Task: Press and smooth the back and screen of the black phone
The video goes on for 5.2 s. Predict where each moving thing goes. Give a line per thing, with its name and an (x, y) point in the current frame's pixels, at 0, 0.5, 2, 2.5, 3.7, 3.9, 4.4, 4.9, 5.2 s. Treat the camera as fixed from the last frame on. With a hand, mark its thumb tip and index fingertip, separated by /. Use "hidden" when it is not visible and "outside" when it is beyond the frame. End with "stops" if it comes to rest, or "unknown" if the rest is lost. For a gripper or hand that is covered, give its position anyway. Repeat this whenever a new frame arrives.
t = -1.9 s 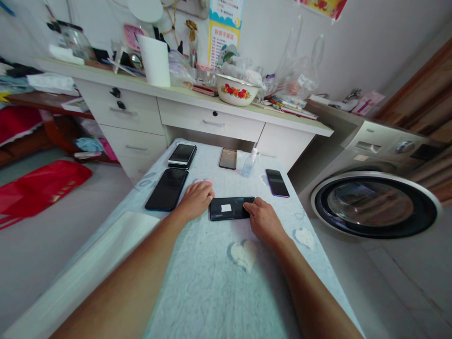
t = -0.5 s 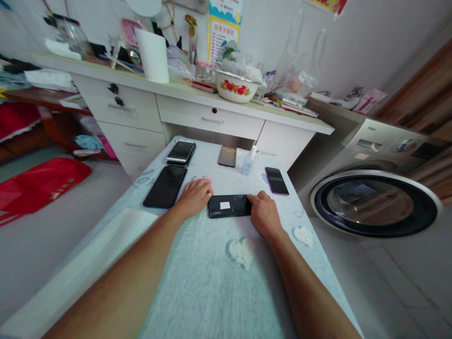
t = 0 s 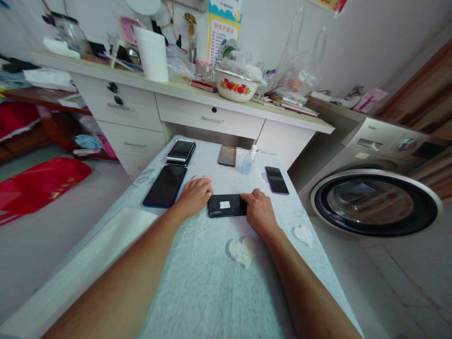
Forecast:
right hand: (249, 201)/(241, 197) (258, 200)/(251, 198) (253, 206)/(247, 206) (250, 208)/(243, 207) (256, 198)/(251, 200) (254, 199)/(249, 199) (250, 204)/(245, 203) (257, 203)/(252, 203) (251, 203)/(246, 204)

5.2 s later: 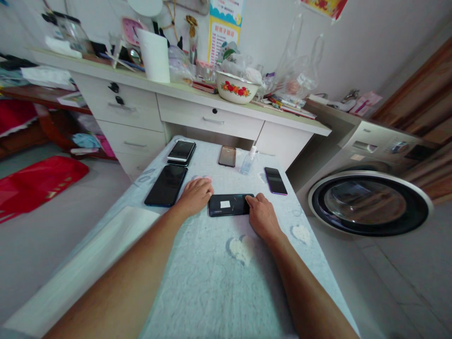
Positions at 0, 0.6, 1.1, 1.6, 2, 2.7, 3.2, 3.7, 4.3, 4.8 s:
right hand: (250, 202)/(246, 204) (253, 200)/(248, 201) (251, 199)/(244, 196) (243, 198)/(235, 196) (256, 198)/(248, 196) (251, 198)/(244, 195) (250, 198)/(244, 198) (259, 199)/(254, 201) (261, 203)/(258, 206) (259, 199)/(253, 200)

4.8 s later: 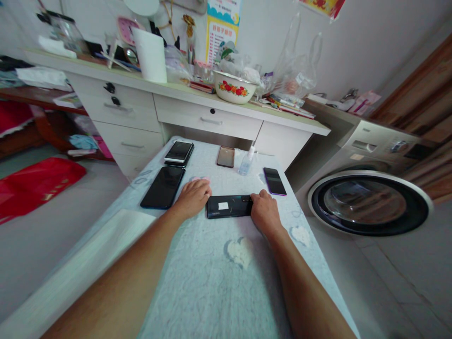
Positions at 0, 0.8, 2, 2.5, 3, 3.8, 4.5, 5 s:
right hand: (257, 200)/(252, 201) (261, 211)/(257, 213) (259, 208)/(256, 210) (256, 201)/(252, 203) (249, 200)/(244, 201) (231, 200)/(227, 202) (236, 196)/(236, 201) (244, 197)/(241, 201)

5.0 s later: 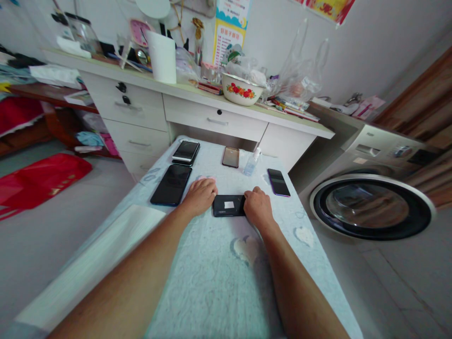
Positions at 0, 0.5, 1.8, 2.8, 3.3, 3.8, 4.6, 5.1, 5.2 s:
right hand: (249, 196)/(247, 200) (238, 196)/(236, 200) (228, 199)/(225, 200) (227, 199)/(224, 200) (231, 198)/(227, 200) (227, 199)/(223, 200) (218, 201)/(210, 200) (222, 201)/(214, 200) (222, 203)/(214, 203)

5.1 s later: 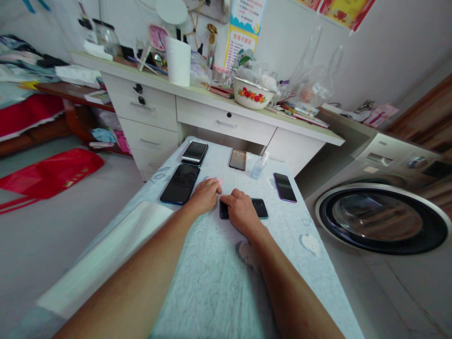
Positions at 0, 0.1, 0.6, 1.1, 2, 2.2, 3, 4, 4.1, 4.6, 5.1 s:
right hand: (229, 203)/(221, 201) (229, 205)/(221, 204) (231, 202)/(223, 201) (230, 209)/(221, 210) (228, 207)/(222, 208) (229, 208)/(222, 208) (232, 205)/(225, 204) (238, 207)/(231, 206) (240, 209)/(231, 207) (243, 214)/(233, 206) (246, 216)/(235, 208)

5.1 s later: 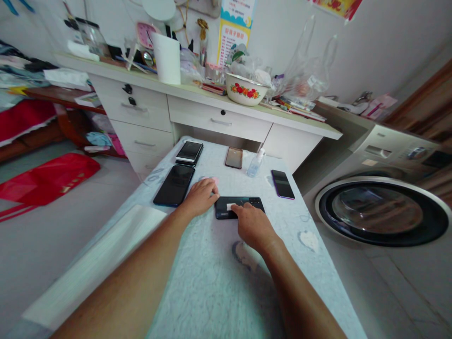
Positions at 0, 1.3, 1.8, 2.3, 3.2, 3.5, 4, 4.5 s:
right hand: (242, 215)/(231, 207) (227, 211)/(222, 210) (228, 206)/(225, 206) (229, 209)/(227, 209) (227, 208)/(222, 208) (230, 207)/(224, 207) (231, 207)/(225, 207) (226, 207)/(222, 208)

